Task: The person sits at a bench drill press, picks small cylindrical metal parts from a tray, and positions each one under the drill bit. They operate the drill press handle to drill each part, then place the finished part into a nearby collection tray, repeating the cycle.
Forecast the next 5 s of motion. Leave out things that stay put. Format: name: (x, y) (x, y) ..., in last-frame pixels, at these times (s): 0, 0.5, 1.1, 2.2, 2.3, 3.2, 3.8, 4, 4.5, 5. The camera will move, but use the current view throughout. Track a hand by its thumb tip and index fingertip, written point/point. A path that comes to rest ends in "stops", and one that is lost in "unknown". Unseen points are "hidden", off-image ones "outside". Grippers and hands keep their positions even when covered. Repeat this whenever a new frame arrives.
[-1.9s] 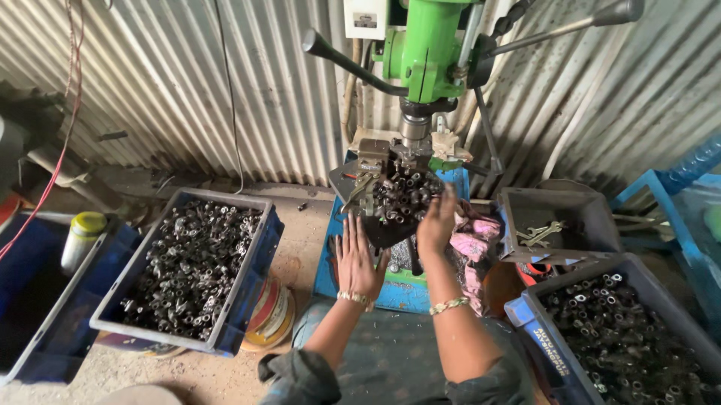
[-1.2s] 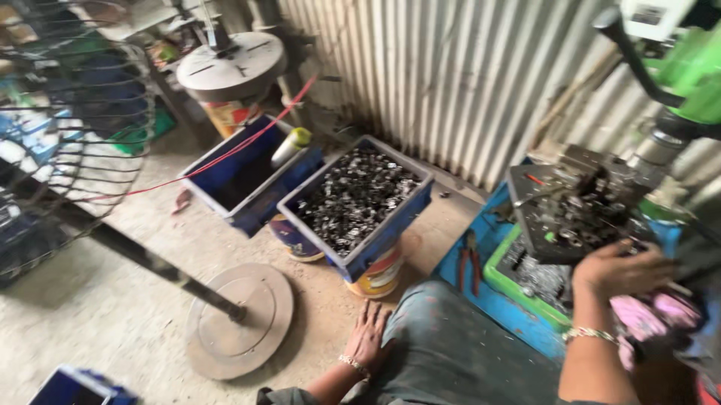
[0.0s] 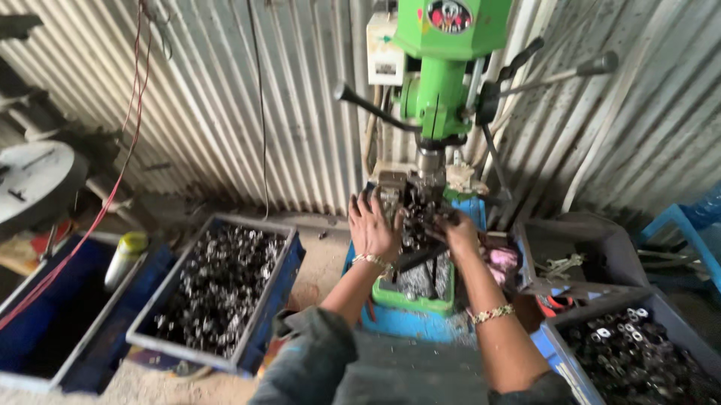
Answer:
drill press feed handle: (539, 83) (539, 83) (539, 83) (524, 128) (522, 128) (516, 131) (513, 134) (513, 134) (515, 137) (516, 143)
left hand: (401, 211)/(374, 187) (390, 194)/(357, 190) (397, 183)/(392, 165) (387, 184)/(380, 178) (387, 185)/(379, 179) (390, 185)/(381, 178) (392, 186)/(384, 179) stops
right hand: (433, 212)/(433, 206) (430, 210)/(430, 204) (541, 234)/(553, 231) (561, 131)/(548, 112) (560, 132)/(546, 115) (561, 145)/(549, 131) (563, 156)/(552, 146) (564, 157)/(553, 151) (565, 164)/(553, 159) (561, 175)/(552, 166)

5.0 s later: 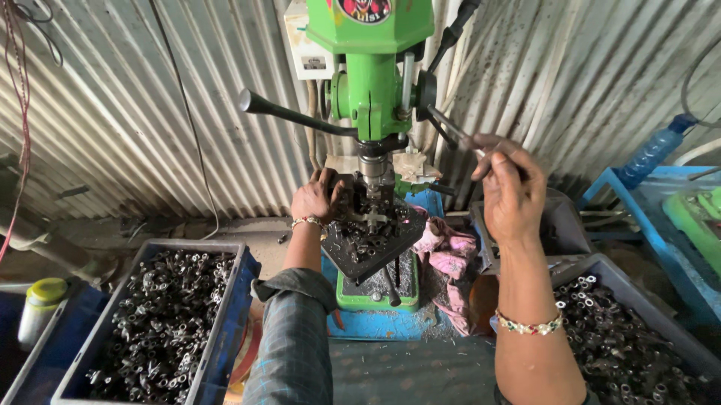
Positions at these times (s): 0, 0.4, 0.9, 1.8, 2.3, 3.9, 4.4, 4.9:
drill press feed handle: (453, 127) (468, 75) (468, 75) (468, 75) (468, 75) hidden hidden hidden
small dark cylindrical metal part: (376, 205) (376, 205) (385, 204) (455, 232) hidden hidden hidden hidden
left hand: (342, 182)/(332, 175) (334, 188)/(315, 180) (327, 202)/(307, 209) stops
right hand: (499, 157)/(490, 149) (497, 197)/(500, 175) (377, 202)/(385, 192) (444, 222)/(435, 218) (389, 224)/(402, 219) unknown

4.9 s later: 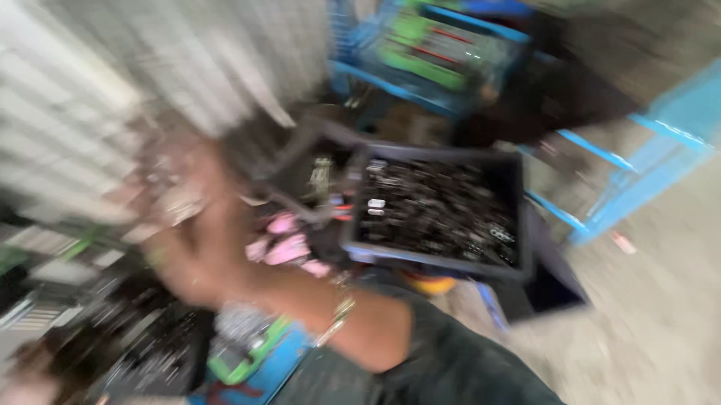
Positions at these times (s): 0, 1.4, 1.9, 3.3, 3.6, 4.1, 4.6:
small dark cylindrical metal part: hidden (103, 328) (103, 328) (103, 328) (103, 328) (131, 309) (172, 283)
left hand: (59, 341)/(32, 333) (55, 328)/(54, 335) (53, 331)/(45, 341) (58, 317)/(30, 333) (88, 349)/(111, 371) (97, 357)/(114, 375) (99, 353)/(82, 369)
right hand: (129, 202)/(136, 160) (81, 176)/(110, 203) (92, 194)/(115, 217) (187, 203)/(165, 196) (165, 275)/(160, 262) (149, 299)/(146, 290) (184, 272)/(175, 265)

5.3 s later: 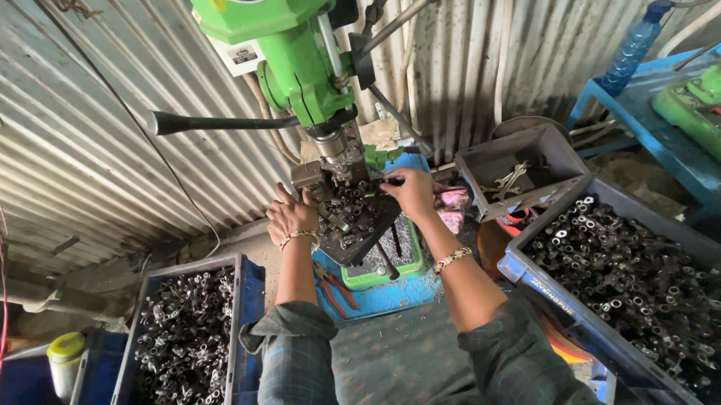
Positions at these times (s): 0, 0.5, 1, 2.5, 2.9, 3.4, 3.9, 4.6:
drill press feed handle: (394, 25) (394, 25) (394, 25) (392, 66) (392, 71) (390, 79) (387, 83) (388, 86)
small dark cylindrical metal part: (392, 182) (386, 191) (368, 193) (346, 189) stops
left hand: (308, 188)/(274, 185) (309, 186)/(276, 184) (312, 188)/(279, 184) (298, 170)/(299, 168) stops
right hand: (378, 185)/(383, 175) (375, 198)/(385, 190) (363, 206)/(361, 194) (444, 45)/(424, 20) (439, 62)/(413, 50) (438, 78)/(412, 68) (438, 90)/(416, 77) (445, 97)/(427, 80)

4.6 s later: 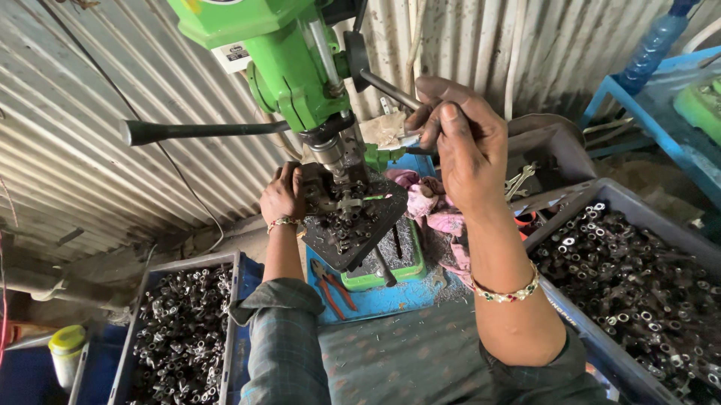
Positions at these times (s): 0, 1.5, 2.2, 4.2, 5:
drill press feed handle: (390, 90) (387, 26) (387, 26) (404, 29) (392, 79)
small dark cylindrical metal part: (346, 191) (398, 183) hidden hidden hidden
small dark cylindrical metal part: hidden hidden (371, 211) (346, 192) (346, 192)
left hand: (297, 169)/(296, 167) (299, 200)/(295, 216) (299, 198)/(295, 210) (303, 168)/(301, 163) (296, 173)/(295, 170)
right hand: (449, 106)/(430, 87) (381, 176)/(375, 182) (375, 222)/(370, 199) outside/(487, 18) (453, 75)/(434, 56)

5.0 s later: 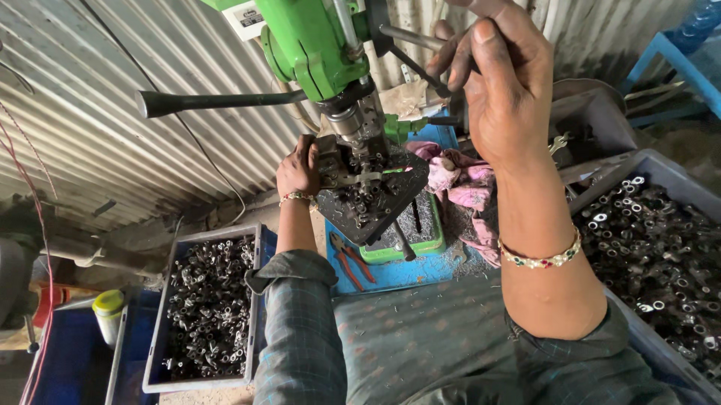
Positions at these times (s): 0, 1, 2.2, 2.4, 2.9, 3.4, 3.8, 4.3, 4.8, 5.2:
drill press feed handle: (415, 38) (413, 48) (385, 15) stops
small dark cylindrical metal part: (365, 165) (365, 165) (365, 165) (365, 165) (385, 149) (381, 152) (452, 165) hidden hidden hidden
small dark cylindrical metal part: hidden hidden hidden hidden hidden hidden hidden (394, 169) (385, 158) (384, 158)
left hand: (315, 145)/(313, 141) (314, 144)/(311, 140) (315, 149)/(306, 153) (321, 167)/(320, 183) (322, 170)/(321, 180) (321, 172)/(317, 184) (321, 171)/(316, 179) (321, 166)/(312, 174) (326, 152)/(288, 152) (332, 154)/(294, 151)
right hand: (484, 28)/(462, 6) (486, 61)/(463, 42) (522, 108)/(513, 69) (451, 142)/(446, 132) (382, 138)/(382, 146) (372, 150)/(371, 145) (421, 157)/(411, 159) (387, 175)/(392, 163) (371, 168)/(373, 148) (371, 163)/(378, 149)

